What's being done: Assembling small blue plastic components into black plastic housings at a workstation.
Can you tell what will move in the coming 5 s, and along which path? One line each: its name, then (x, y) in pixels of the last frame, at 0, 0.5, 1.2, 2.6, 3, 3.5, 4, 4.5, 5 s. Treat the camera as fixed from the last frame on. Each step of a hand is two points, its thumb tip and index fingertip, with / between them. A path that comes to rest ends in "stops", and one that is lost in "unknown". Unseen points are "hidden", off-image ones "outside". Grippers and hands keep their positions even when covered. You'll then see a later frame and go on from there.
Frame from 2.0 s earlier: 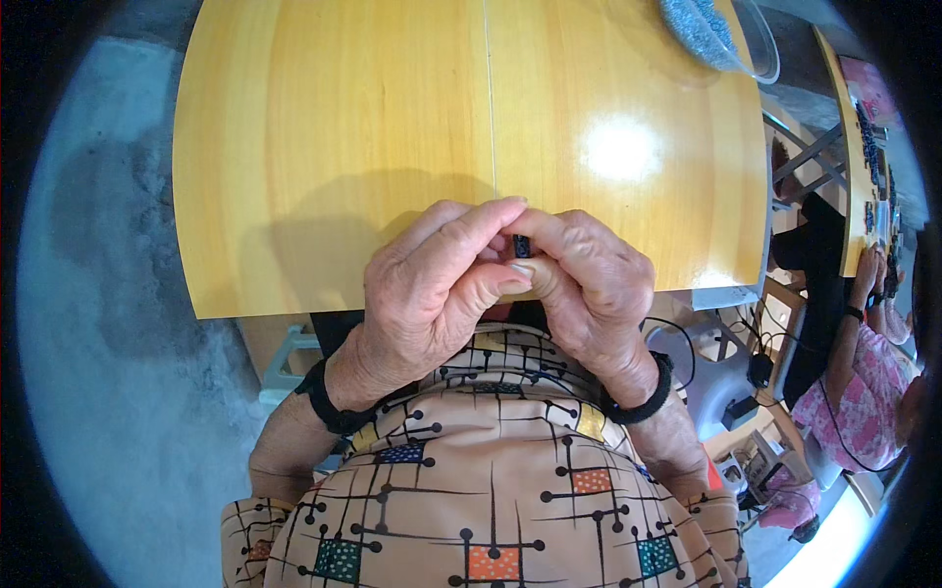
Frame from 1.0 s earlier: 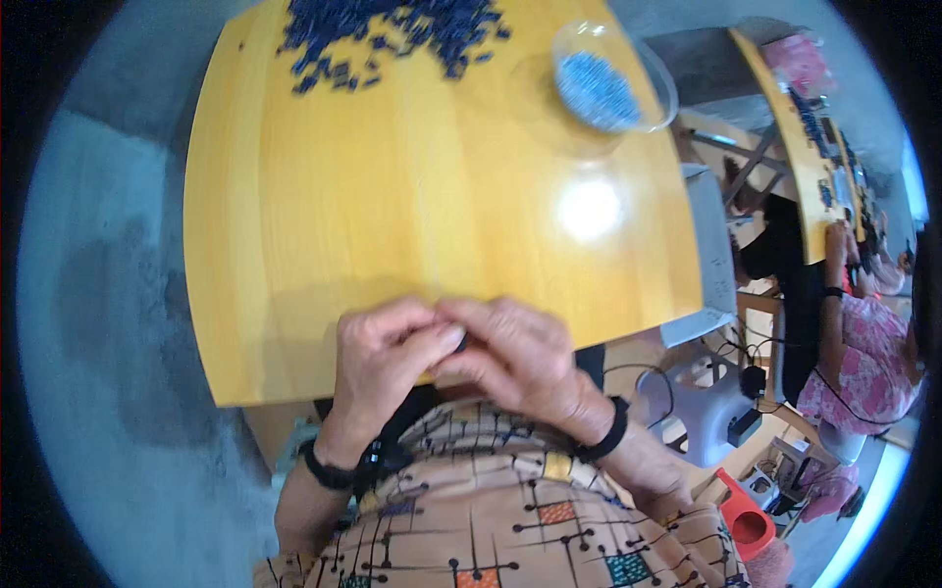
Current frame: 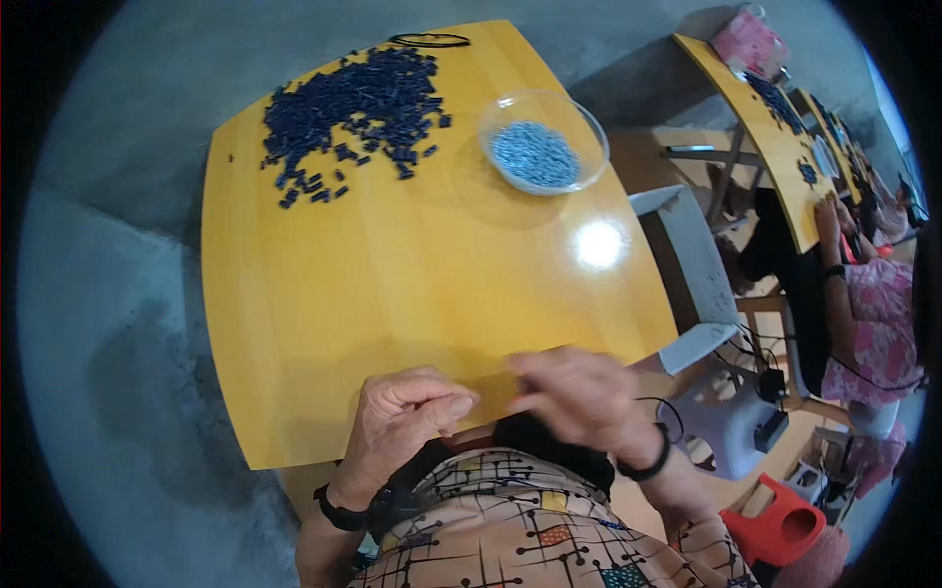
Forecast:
left hand: (453, 396)/(462, 398) (337, 214)/(334, 193) (341, 181)/(343, 169) (383, 159)/(380, 166) (389, 194)/(393, 192) (414, 239)/(413, 224) (409, 234)/(409, 226) (397, 225)/(402, 219) (395, 216)/(400, 209)
right hand: (530, 389)/(530, 353) (719, 280)/(726, 257) (582, 328)/(573, 296) (586, 259)/(610, 266) (559, 159)/(556, 141) (541, 165)/(544, 152) (537, 168)/(541, 156) (534, 145)/(538, 149) (468, 221)/(452, 222)

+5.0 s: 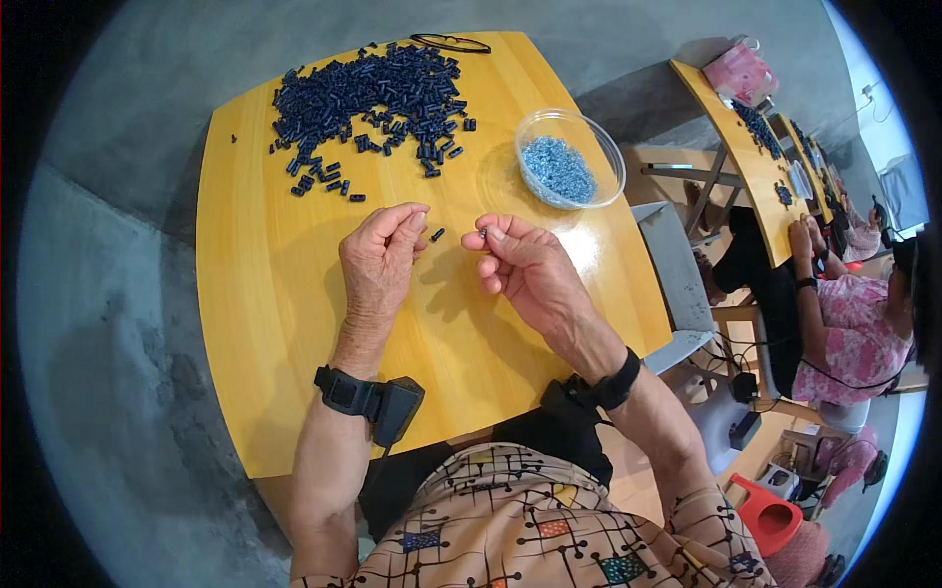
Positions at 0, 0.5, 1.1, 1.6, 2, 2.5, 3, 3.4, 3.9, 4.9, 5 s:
black plastic housing: hidden hidden (463, 242) (462, 244) (426, 221) (441, 234) (455, 247) (451, 244) (452, 241) (459, 251) (457, 248)
small blue plastic component: (483, 232) (484, 237) (474, 243) (491, 248) (506, 257) (523, 267) (539, 276) stops
left hand: (419, 216)/(422, 209) (438, 230)/(437, 223) (455, 246)/(456, 236) (456, 250)/(456, 240) (429, 229)/(434, 214) (433, 231)/(431, 223) (448, 248)/(446, 241) (446, 241)/(442, 238) (446, 239)/(449, 240) (455, 256)/(462, 250) (454, 252)/(459, 247)
right hand: (495, 226)/(479, 226) (499, 227)/(490, 232) (490, 242)/(483, 240) (503, 249)/(498, 246) (546, 282)/(543, 275) (549, 284)/(548, 268) (594, 275)/(580, 262) (604, 267)/(589, 269) (701, 256)/(691, 296) (690, 266)/(677, 279) (680, 263)/(670, 268)

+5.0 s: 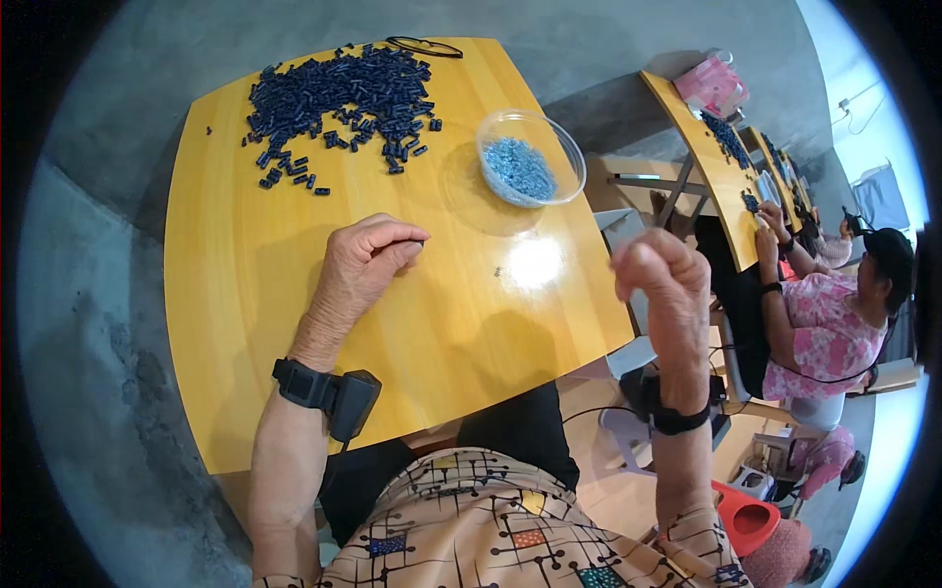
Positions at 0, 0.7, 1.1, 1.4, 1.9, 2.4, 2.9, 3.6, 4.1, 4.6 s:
black plastic housing: (417, 243) (403, 218) (406, 219) (407, 221) (410, 223) hidden hidden (416, 216) (429, 239) (458, 268)
small blue plastic component: (497, 272) (497, 272) (497, 272) (497, 272) (497, 272) (497, 272) (497, 272) hidden hidden (490, 321)
left hand: (413, 247)/(419, 242) (397, 216)/(396, 221) (414, 230)/(410, 225) (404, 225)/(399, 219) (406, 225)/(405, 219) (407, 224)/(405, 219) (404, 223)/(404, 217) (407, 220)/(415, 212) (420, 241)/(429, 233) (448, 268)/(457, 263)
right hand: (638, 253)/(628, 259) (583, 219)/(586, 202) (567, 206)/(569, 194) (566, 173)/(571, 170) (528, 159)/(527, 153) (516, 149)/(510, 149) (531, 146)/(530, 150) (516, 274)/(512, 259) (507, 274)/(507, 266) (498, 318)/(492, 319)

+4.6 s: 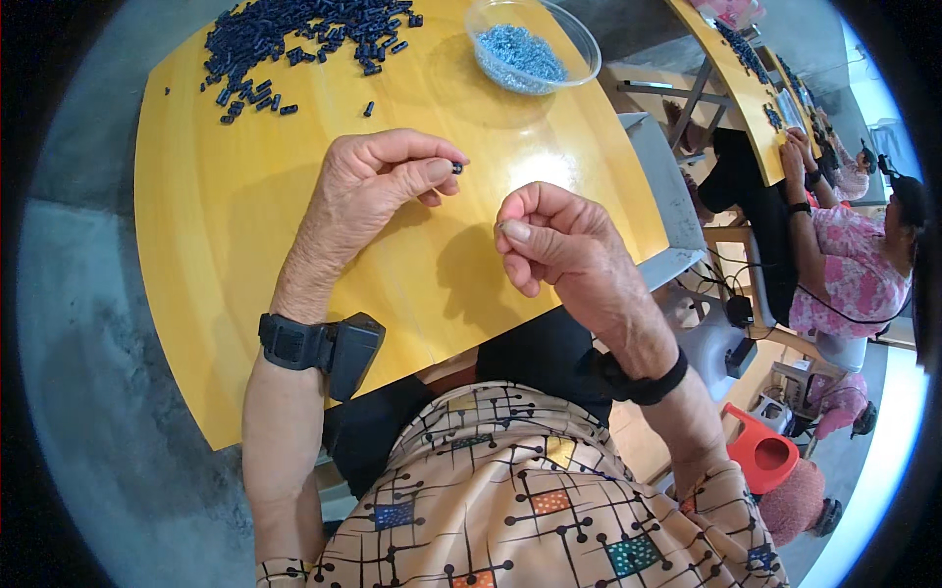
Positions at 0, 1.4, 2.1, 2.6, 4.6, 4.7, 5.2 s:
black plastic housing: (455, 168) (457, 207) (453, 207) (453, 209) (458, 215) (459, 216) (470, 220)
small blue plastic component: (500, 226) (467, 208) (461, 210) (460, 214) (462, 217) stops
left hand: (441, 169)/(453, 162) (441, 211)/(444, 193) (437, 208)/(442, 195) (435, 210)/(441, 198) (448, 218)/(452, 202) (449, 220)/(451, 204) (458, 223)/(463, 205)
right hand: (509, 222)/(502, 224) (478, 208)/(470, 192) (472, 215)/(465, 189) (471, 218)/(465, 192) (478, 218)/(468, 189) stops

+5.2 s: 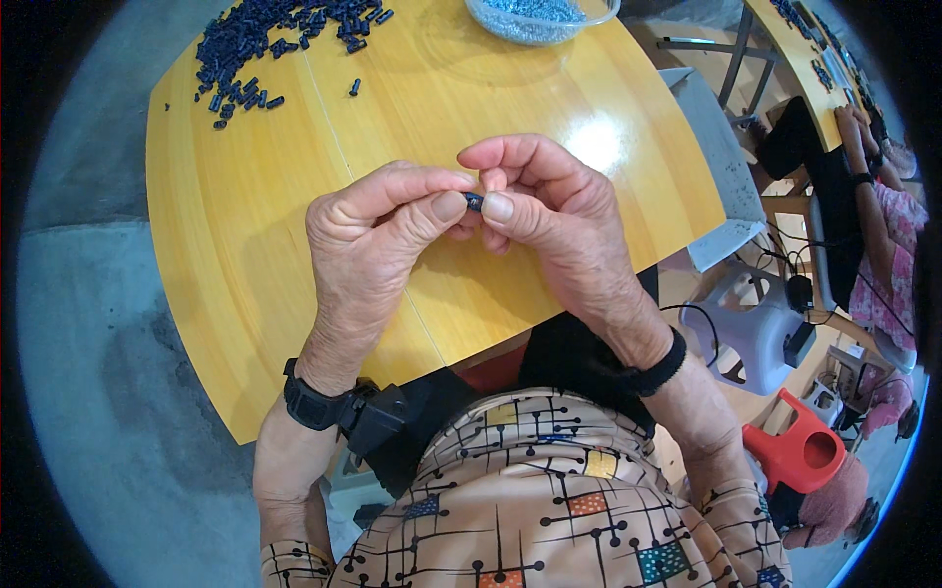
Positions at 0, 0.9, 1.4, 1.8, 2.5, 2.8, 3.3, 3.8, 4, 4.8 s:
black plastic housing: (473, 200) (476, 197) (475, 199) (438, 175) (336, 151) (332, 158) (410, 269) (453, 301) (455, 307) (446, 305)
black plastic housing piece: (355, 87) (355, 87) (355, 87) (355, 87) (365, 95) (371, 99) (426, 275) (475, 303) (475, 303) (462, 301)
small blue plastic component: (474, 197) (485, 199) hidden hidden (340, 147) (335, 154) (419, 268) hidden hidden hidden
left hand: (458, 204)/(463, 182) (467, 210)/(467, 183) (471, 207)/(472, 189) (438, 195)/(435, 172) (335, 168)/(337, 149) (332, 176)/(337, 157) (405, 280)/(397, 257) (448, 312)/(440, 289) (446, 313)/(443, 294) (434, 310)/(428, 299)
right hand: (483, 201)/(470, 160) (504, 184)/(473, 174) (485, 193)/(468, 179) (439, 152)/(437, 148) (376, 82)/(374, 74) (371, 86)/(371, 104) (461, 261)/(439, 246) (500, 291)/(476, 282) (503, 292)/(482, 281) (476, 296)/(469, 288)

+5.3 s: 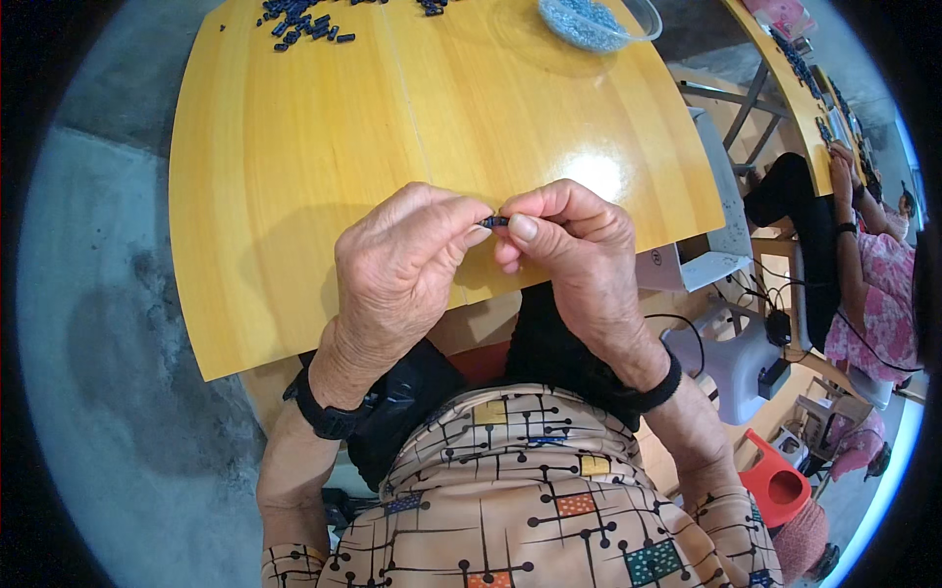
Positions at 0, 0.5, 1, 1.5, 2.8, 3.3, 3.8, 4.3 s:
black plastic housing: (487, 222) (484, 219) (485, 226) (486, 232) (486, 245) (491, 256) (494, 244) (448, 227)
black plastic housing piece: (502, 220) (497, 219) (501, 224) (504, 231) (500, 242) (502, 252) (504, 242) (468, 220)
right hand: (514, 221)/(508, 216) (511, 219)/(504, 212) (517, 218)/(506, 213) (517, 224)/(503, 220) (511, 242)/(505, 235) (510, 251)/(503, 233) (511, 240)/(505, 226) (496, 218)/(484, 229)

